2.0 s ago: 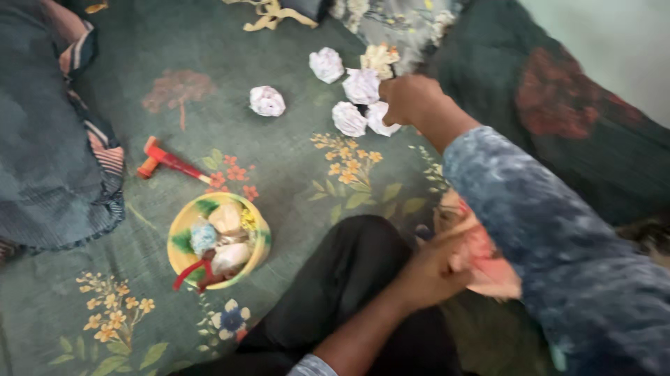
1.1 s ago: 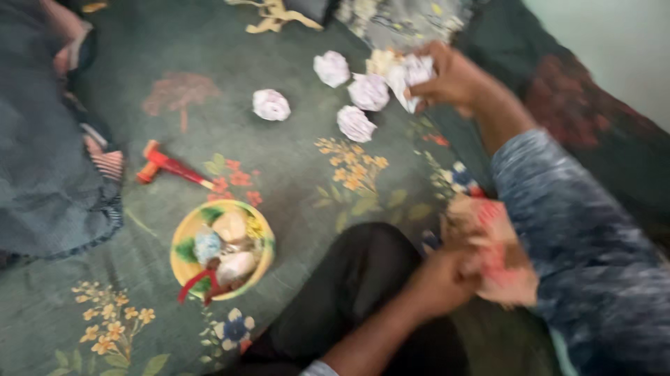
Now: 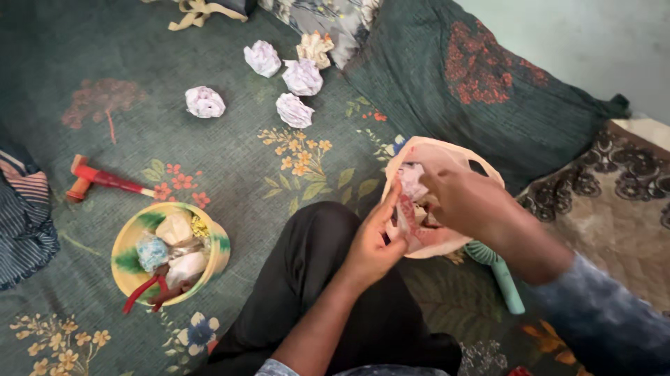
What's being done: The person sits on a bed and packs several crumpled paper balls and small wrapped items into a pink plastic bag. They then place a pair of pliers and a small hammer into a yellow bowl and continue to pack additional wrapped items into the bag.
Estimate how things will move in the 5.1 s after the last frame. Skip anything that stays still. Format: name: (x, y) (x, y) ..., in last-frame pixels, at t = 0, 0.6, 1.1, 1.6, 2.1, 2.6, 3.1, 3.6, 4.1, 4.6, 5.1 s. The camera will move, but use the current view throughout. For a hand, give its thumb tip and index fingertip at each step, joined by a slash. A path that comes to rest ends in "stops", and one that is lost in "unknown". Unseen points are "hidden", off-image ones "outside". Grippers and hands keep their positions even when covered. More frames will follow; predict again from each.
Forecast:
pink plastic bag: (440, 193) (469, 179) (470, 181) (426, 211) (430, 201) (444, 199) (446, 189) (392, 143) (297, 148) (304, 148) (303, 146)
white crumpled paper ball: (294, 111) (286, 113) (294, 115) (418, 146) (455, 207) hidden hidden hidden hidden hidden hidden
left hand: (398, 237)/(397, 181) (422, 238)/(424, 205) (429, 244)/(421, 214) (401, 211)/(385, 168) (403, 207)/(391, 163) (404, 203)/(407, 180) (407, 195)/(412, 155) (344, 128)/(323, 81) (251, 167)/(255, 143) (269, 158)/(262, 139) (282, 184)/(278, 138)
right hand: (430, 210)/(423, 180) (296, 131)/(284, 101) (297, 125)/(288, 101) (432, 171)/(431, 122) (457, 223)/(468, 191) (463, 217)/(470, 183) (470, 207)/(469, 169) (454, 137)/(444, 97) (354, 133)/(352, 113) (303, 109)/(299, 66) (314, 89)/(313, 70)

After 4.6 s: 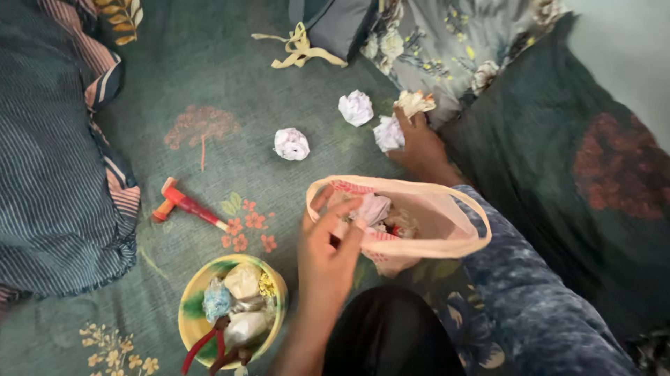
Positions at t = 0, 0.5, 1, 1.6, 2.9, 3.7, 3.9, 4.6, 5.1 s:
pink plastic bag: (400, 222) (398, 219) (391, 229) (413, 229) (406, 230) (412, 224) (410, 224) (375, 251) (373, 243)
white crumpled paper ball: (389, 133) (398, 124) (427, 214) (417, 222) (407, 216) hidden hidden hidden hidden
cream and orange crumpled paper ball: (415, 103) (415, 103) (415, 103) (415, 103) (459, 195) hidden hidden hidden hidden
white crumpled paper ball: (291, 144) (291, 144) (291, 144) (291, 144) (291, 144) (291, 144) (291, 144) (288, 150) (309, 145)
left hand: (360, 224)/(358, 203) (367, 254)/(374, 206) (371, 263)/(348, 205) (372, 262)/(365, 201) (373, 268)/(360, 206) (394, 283)/(383, 224) (391, 279)/(384, 231) (361, 273)/(359, 236) (356, 266)/(362, 246)
right hand: (389, 154)/(397, 111) (405, 135)/(410, 117) (460, 236)/(449, 206) (457, 139)/(460, 118) (470, 209)/(464, 174) (377, 226)/(376, 219) (376, 237)/(376, 226) (307, 163)/(279, 137) (314, 156)/(295, 139)

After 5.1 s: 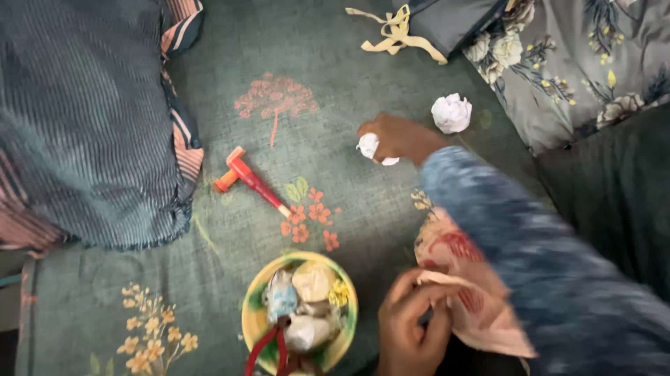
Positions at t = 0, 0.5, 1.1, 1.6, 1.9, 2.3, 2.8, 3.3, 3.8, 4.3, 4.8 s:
pink plastic bag: (466, 282) (525, 299) (551, 293) (547, 302) (533, 292) (530, 288) (518, 289) (543, 297) (577, 281) (561, 286) (572, 273)
cream and orange crumpled paper ball: hidden hidden hidden hidden (496, 277) (497, 274) (497, 272) (498, 269) (506, 272) (514, 274) (516, 268)
white crumpled paper ball: (376, 148) (645, 289) (497, 259) (502, 282) (506, 304) (498, 290) (495, 291) (504, 301) (529, 303) (512, 298) hidden
white crumpled paper ball: (451, 113) (451, 113) (451, 113) (451, 113) (451, 113) (455, 111) (463, 125) (664, 307) (560, 264) (496, 237) (505, 226)
left hand: (440, 302)/(453, 283) (450, 294)/(456, 243) (474, 302)/(471, 240) (478, 304)/(483, 246) (471, 310)/(473, 253) (456, 308)/(476, 265) (451, 296)/(469, 265) (468, 273)/(470, 235) (504, 283)/(508, 236) (483, 269)/(484, 223) (458, 225)/(484, 202)
right hand: (377, 160)/(360, 138) (633, 330)/(575, 249) (451, 281)/(446, 262) (462, 312)/(454, 278) (526, 347)/(497, 307) (453, 138)/(450, 87) (453, 133)/(458, 105) outside/(657, 273) (479, 242)/(482, 212) (574, 260)/(607, 219) (598, 206)/(583, 206)

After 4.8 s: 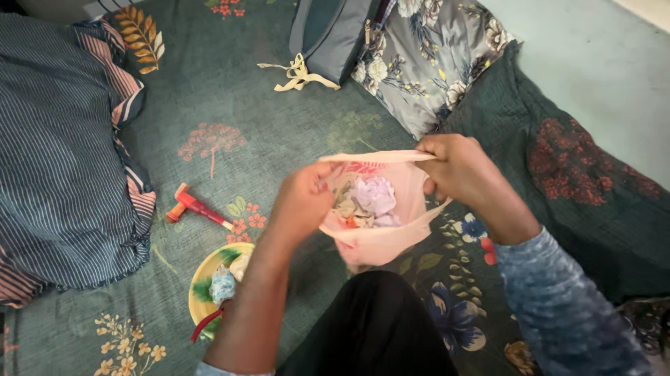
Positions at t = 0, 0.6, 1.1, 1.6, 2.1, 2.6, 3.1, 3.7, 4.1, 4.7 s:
pink plastic bag: (379, 207) (348, 224) (343, 208) (354, 220) (343, 201) (348, 219) (359, 227) (359, 227) (347, 213) (347, 225)
cream and orange crumpled paper ball: (351, 214) (327, 225) (332, 221) (337, 216) (337, 218) (337, 220) (345, 224) (345, 224) (334, 212) hidden
white crumpled paper ball: (375, 194) (358, 210) (364, 211) (370, 212) (368, 210) (366, 208) (366, 204) (366, 204) (366, 205) hidden
left hand: (326, 199)/(344, 178) (323, 236)/(304, 237) (281, 205)/(284, 219) (292, 206)/(284, 208) (268, 175)/(263, 166) (284, 196)/(262, 184) outside (452, 338)/(446, 327) (307, 248)/(273, 211) (293, 207)/(303, 227)
right hand: (418, 162)/(414, 165) (377, 196)/(379, 160) (385, 136)/(382, 130) (410, 185)/(404, 183) (406, 142)/(402, 133) (400, 164)/(394, 143) (418, 123)/(413, 117) (441, 109)/(446, 111) (396, 224)/(385, 196) (393, 195)/(399, 211)

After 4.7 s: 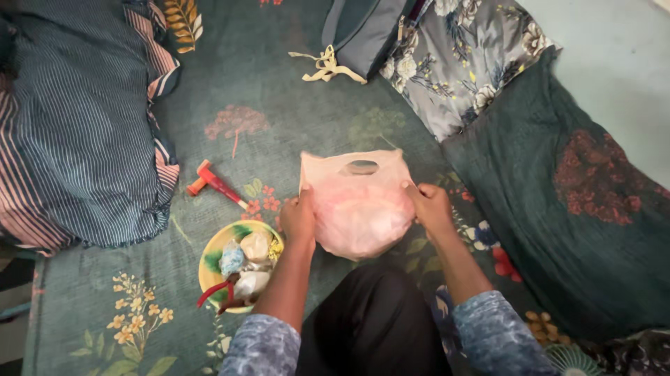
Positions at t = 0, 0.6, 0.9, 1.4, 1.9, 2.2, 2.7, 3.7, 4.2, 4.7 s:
pink plastic bag: (358, 206) (355, 196) (355, 200) (358, 202) (362, 213) (357, 213) (359, 213) (371, 230) stops
left hand: (308, 187)/(316, 208) (309, 185)/(315, 177) (310, 185)/(317, 179) (307, 204)/(320, 166) (320, 206)/(327, 205) (313, 196)/(308, 189) (316, 202)/(313, 205) (332, 234)/(337, 225) (346, 225)/(344, 211) (341, 237)/(334, 246)
right hand: (406, 185)/(411, 201) (410, 186)/(401, 182) (397, 178)/(386, 173) (416, 204)/(400, 179) (402, 198)/(408, 190) (414, 197)/(424, 192) (406, 206)/(399, 183) (414, 231)/(412, 220) (418, 222)/(420, 225) (414, 254)/(422, 266)

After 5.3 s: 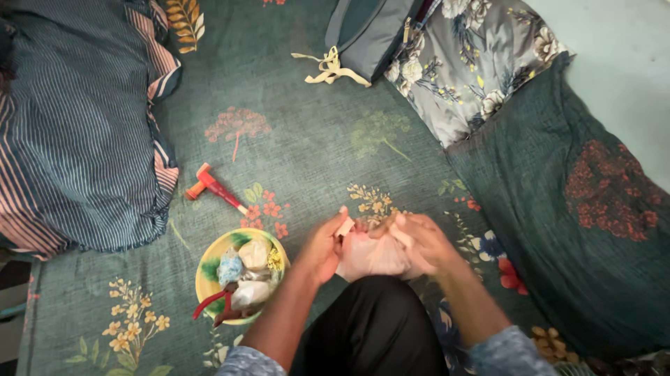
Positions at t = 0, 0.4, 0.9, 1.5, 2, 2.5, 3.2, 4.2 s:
pink plastic bag: (374, 251) (370, 246) (368, 245) (365, 243) (374, 242) (362, 239) (367, 254) (354, 251)
left hand: (343, 207)/(357, 222) (341, 215)/(356, 214) (349, 222)/(356, 217) (358, 218)/(331, 187) (362, 229)/(362, 216) (351, 220)/(350, 218) (356, 240)/(363, 229) (354, 234)/(358, 230)
right hand: (400, 217)/(382, 232) (384, 222)/(370, 219) (375, 220)/(378, 214) (362, 225)/(372, 206) (372, 211)/(376, 209) (367, 232)/(367, 211) (376, 235)/(364, 230) (365, 231)/(364, 247)

